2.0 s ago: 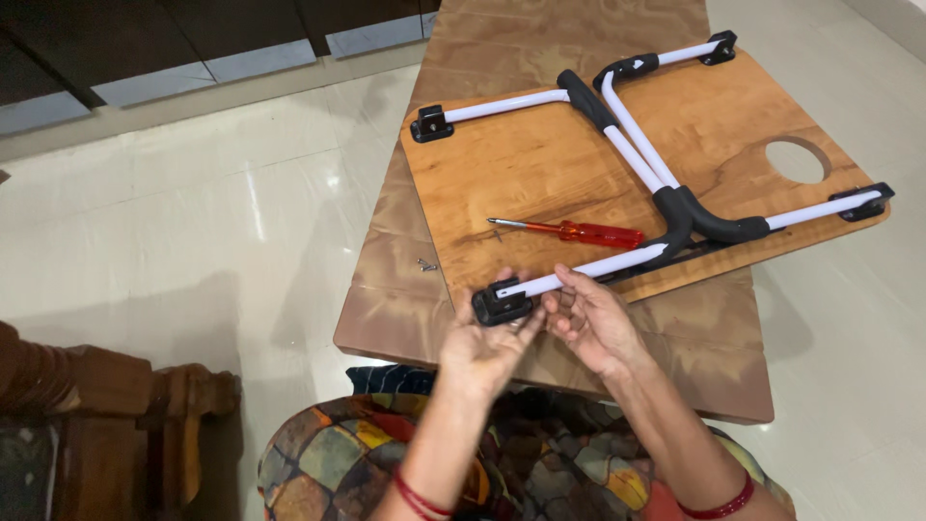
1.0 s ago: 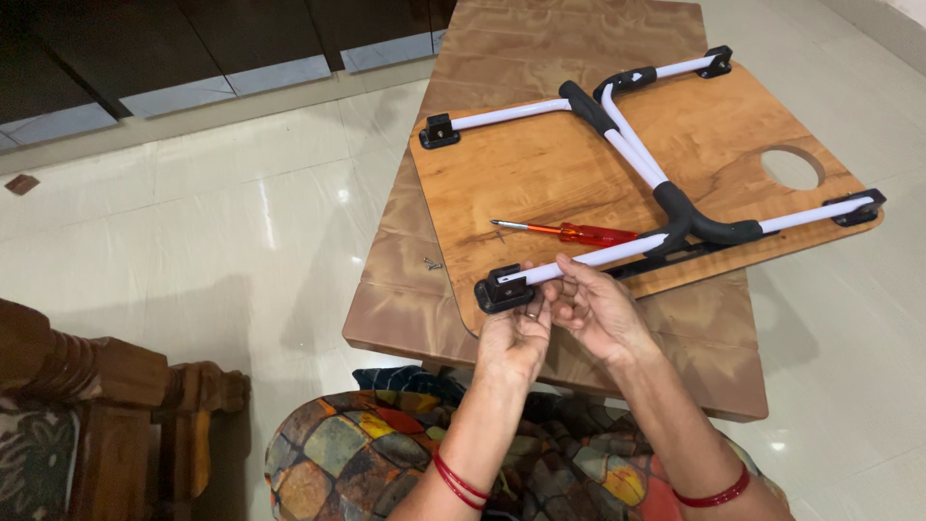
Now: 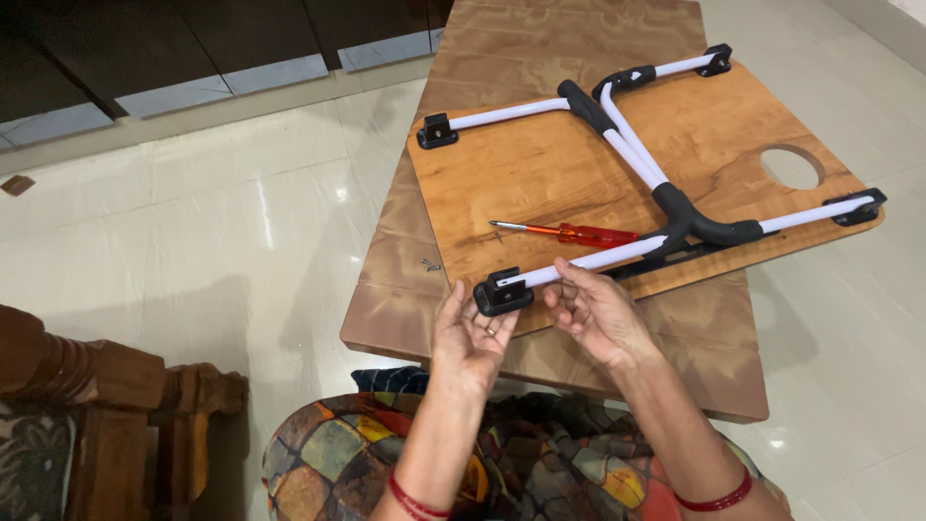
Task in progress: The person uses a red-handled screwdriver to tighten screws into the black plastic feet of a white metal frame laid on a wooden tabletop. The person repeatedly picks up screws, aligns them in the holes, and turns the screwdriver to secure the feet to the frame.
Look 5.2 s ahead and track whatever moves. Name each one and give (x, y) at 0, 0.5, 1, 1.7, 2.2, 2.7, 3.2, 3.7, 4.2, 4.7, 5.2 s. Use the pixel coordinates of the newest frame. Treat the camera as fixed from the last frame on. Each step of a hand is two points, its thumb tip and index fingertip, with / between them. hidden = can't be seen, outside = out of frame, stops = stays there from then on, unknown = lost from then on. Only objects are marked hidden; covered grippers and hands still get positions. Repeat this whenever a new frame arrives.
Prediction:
left hand: (459, 282)/(487, 286) (513, 292)/(518, 289) (523, 286)/(528, 283) (514, 283)/(514, 283) (495, 287)/(507, 287) (499, 291)/(510, 292) (496, 293)/(507, 294) (498, 297)/(507, 295) (499, 297)/(505, 296) (466, 292)/(497, 294) (482, 295)/(498, 294)
right hand: (562, 260)/(552, 278) (563, 259)/(553, 278) (564, 260)/(557, 279) (565, 260)/(558, 278) (564, 263)/(554, 281) (545, 263)/(545, 257) (529, 270)/(525, 263) (530, 279)/(524, 273) (524, 274)/(523, 277) stops

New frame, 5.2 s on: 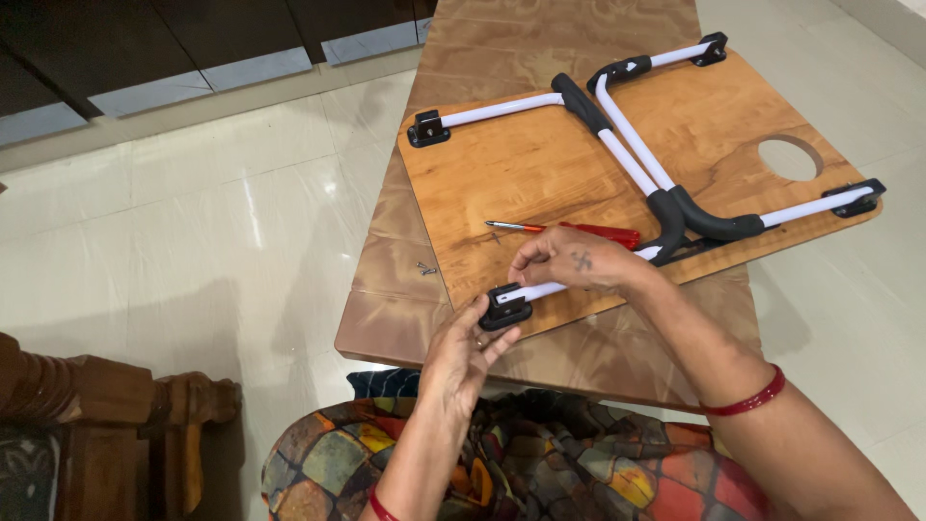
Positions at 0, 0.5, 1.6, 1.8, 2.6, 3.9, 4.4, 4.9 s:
left hand: (478, 298)/(494, 296) (495, 307)/(485, 282) (521, 331)/(510, 289) (518, 330)/(514, 285) (528, 331)/(519, 296) (533, 328)/(502, 274) (534, 329)/(504, 267) (535, 331)/(505, 275)
right hand: (522, 280)/(517, 280) (520, 293)/(518, 290) (520, 296)/(515, 284) (525, 300)/(518, 285) (528, 290)/(528, 272) (526, 297)/(515, 295) (536, 295)/(520, 297) (533, 287)/(527, 292)

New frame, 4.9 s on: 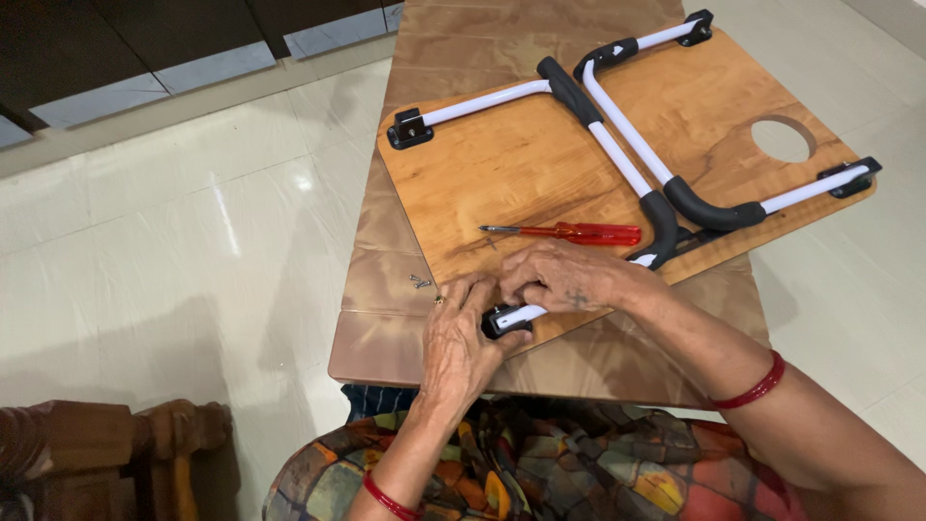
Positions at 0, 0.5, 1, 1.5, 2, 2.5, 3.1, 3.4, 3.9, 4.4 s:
red-handled screwdriver: (561, 230) (561, 230) (561, 230) (561, 230) (561, 230) (561, 230) (561, 230) (561, 230) (559, 238) (523, 239)
left hand: (527, 341)/(493, 284) (527, 340)/(495, 285) (521, 344)/(488, 287) (521, 344)/(495, 292) (384, 275)/(378, 247) (385, 296)/(385, 279) (431, 305)/(419, 268) (424, 296)/(423, 282) (421, 292)/(424, 280) (416, 292)/(418, 275)
right hand: (522, 295)/(517, 301) (515, 300)/(543, 302) (515, 308)/(530, 300) (506, 303)/(525, 300) (454, 272)/(461, 264) (417, 277)/(423, 272) (466, 255)/(461, 245) (533, 230)/(533, 221) (551, 245)/(544, 225) (487, 248)/(495, 236)

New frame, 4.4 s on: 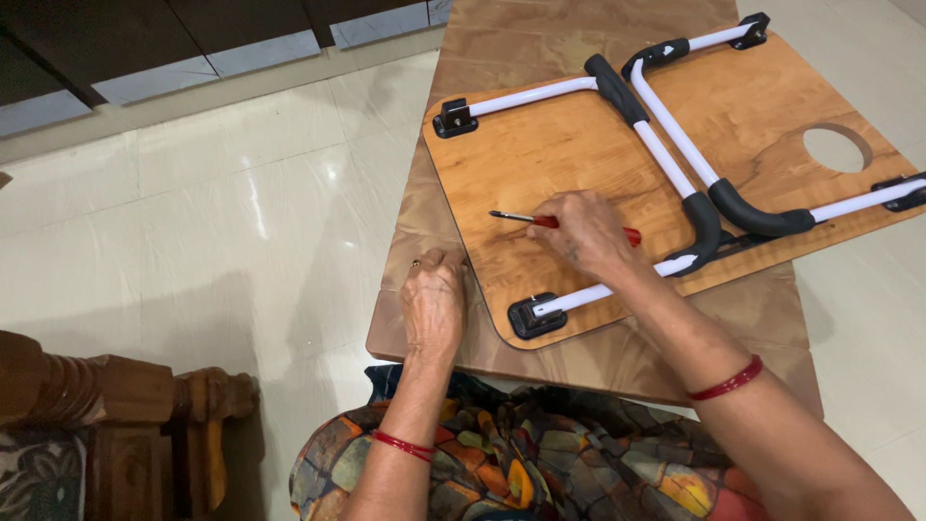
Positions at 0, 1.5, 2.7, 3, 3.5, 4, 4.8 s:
red-handled screwdriver: (566, 226) (481, 239) (670, 189) (656, 212) (632, 226) (625, 252) (690, 215)
wooden lap table board: (658, 169) (658, 169) (657, 163) (659, 162) (663, 164) (660, 156) (621, 151)
white leg frame with black feet: (664, 159) (664, 159) (661, 151) (664, 154) (669, 157) (669, 148) (638, 134)
left hand: (458, 272)/(461, 257) (445, 236)/(459, 230) (440, 144)/(447, 152) (460, 128)/(431, 112) (476, 122)/(450, 106) (470, 135)/(448, 111) (501, 242)/(459, 243)
right hand: (529, 233)/(537, 222) (451, 252)/(445, 232) (644, 166)/(644, 163) (627, 200)/(624, 189) (588, 236)/(590, 202) (589, 255)/(595, 266) (666, 236)/(638, 215)

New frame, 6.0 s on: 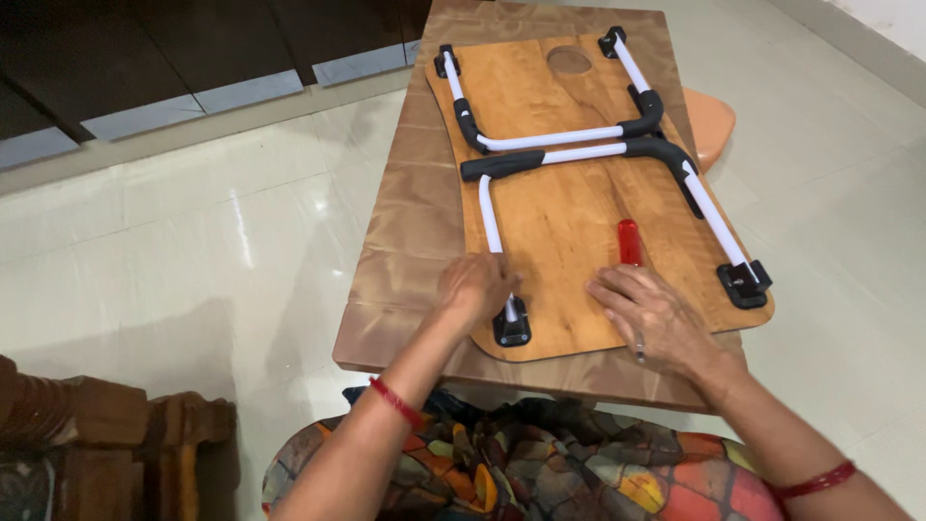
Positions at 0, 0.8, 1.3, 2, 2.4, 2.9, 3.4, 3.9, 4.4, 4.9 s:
red-handled screwdriver: (634, 289) (613, 273) (614, 273) (614, 272) (615, 272) (615, 273) (616, 243) (569, 205) (576, 211) (565, 228)
single small metal screw: hidden hidden hidden hidden (540, 237) (537, 250) (535, 265) (532, 283) (530, 275) (528, 285)
left hand: (519, 276)/(502, 285) (527, 222)/(526, 225) (558, 230)/(559, 232) (538, 235)/(557, 211) (525, 223)/(539, 206) (548, 237)/(559, 211) (557, 269)/(558, 251) (538, 295)/(538, 270) (527, 286)/(530, 268) (507, 281)/(519, 263)
right hand: (613, 313)/(593, 284) (586, 292)/(579, 267) (588, 291)/(580, 266) (585, 291)/(579, 266) (587, 291)/(581, 264) (587, 290)/(581, 265) (595, 264)/(581, 229) (548, 252)/(527, 209) (554, 219)/(592, 154) (544, 246)/(562, 195)

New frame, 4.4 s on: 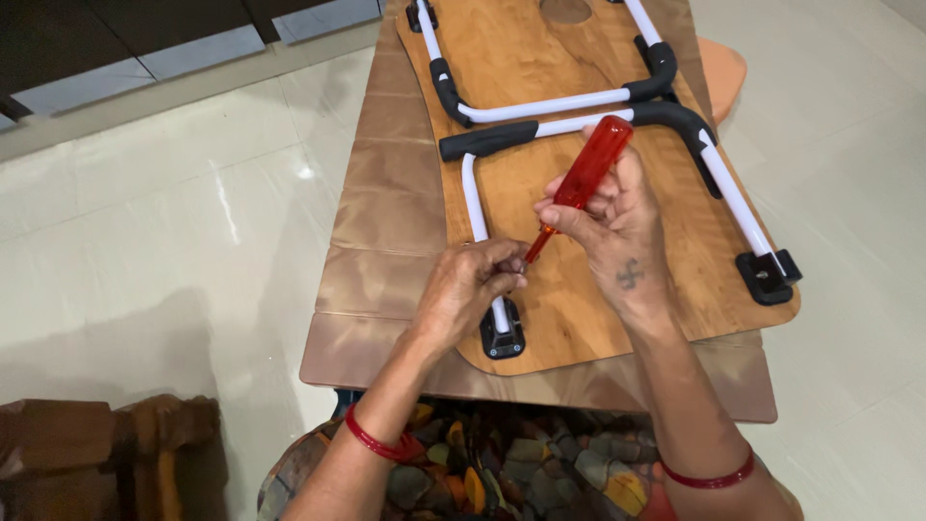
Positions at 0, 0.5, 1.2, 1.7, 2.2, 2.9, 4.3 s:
red-handled screwdriver: (569, 200) (556, 223) (549, 229) (547, 232) (555, 226) (558, 224) (528, 243)
single small metal screw: (519, 271) (515, 292) (514, 295) (514, 296) (517, 291) (517, 292) hidden
left hand: (517, 282)/(519, 263) (494, 278)/(506, 257) stops
right hand: (544, 211)/(586, 130) (533, 245)/(552, 183) (525, 249)/(543, 185) (526, 252)/(541, 192) (529, 243)/(610, 118) (537, 243)/(588, 135) (499, 267)/(523, 183)

